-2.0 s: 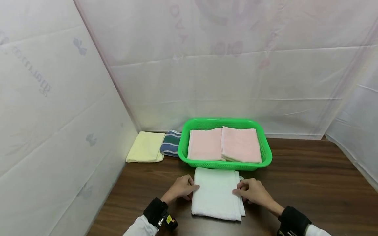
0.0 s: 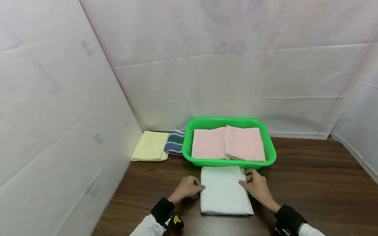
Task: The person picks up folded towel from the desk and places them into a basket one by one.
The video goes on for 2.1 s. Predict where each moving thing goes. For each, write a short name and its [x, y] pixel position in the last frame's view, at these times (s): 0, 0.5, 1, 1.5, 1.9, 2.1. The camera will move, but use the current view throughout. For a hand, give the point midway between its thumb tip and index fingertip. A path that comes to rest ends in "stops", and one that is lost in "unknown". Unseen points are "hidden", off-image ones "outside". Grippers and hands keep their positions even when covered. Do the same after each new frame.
left hand: [198, 190] [202, 188] [202, 185] [203, 184] [198, 177] unknown
right hand: [237, 180] [239, 197] [239, 186] [241, 187] [239, 179] unknown

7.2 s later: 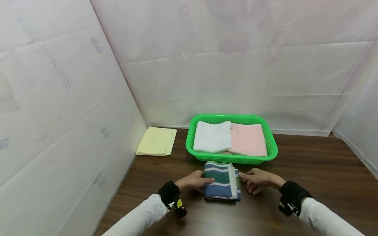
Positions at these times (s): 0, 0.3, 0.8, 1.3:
blue and green striped towel: hidden [233, 181] [238, 183] [239, 160]

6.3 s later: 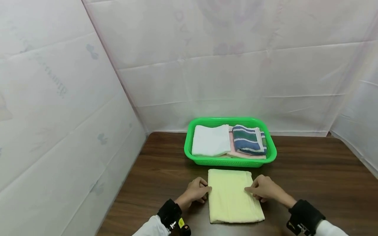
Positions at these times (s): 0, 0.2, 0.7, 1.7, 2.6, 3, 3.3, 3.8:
left hand: [207, 189] [206, 188] [207, 188] [214, 190] [209, 192] [213, 194] [209, 194] unknown
right hand: [247, 195] [244, 198] [243, 190] [253, 188] [251, 203] [248, 196] [243, 188] unknown

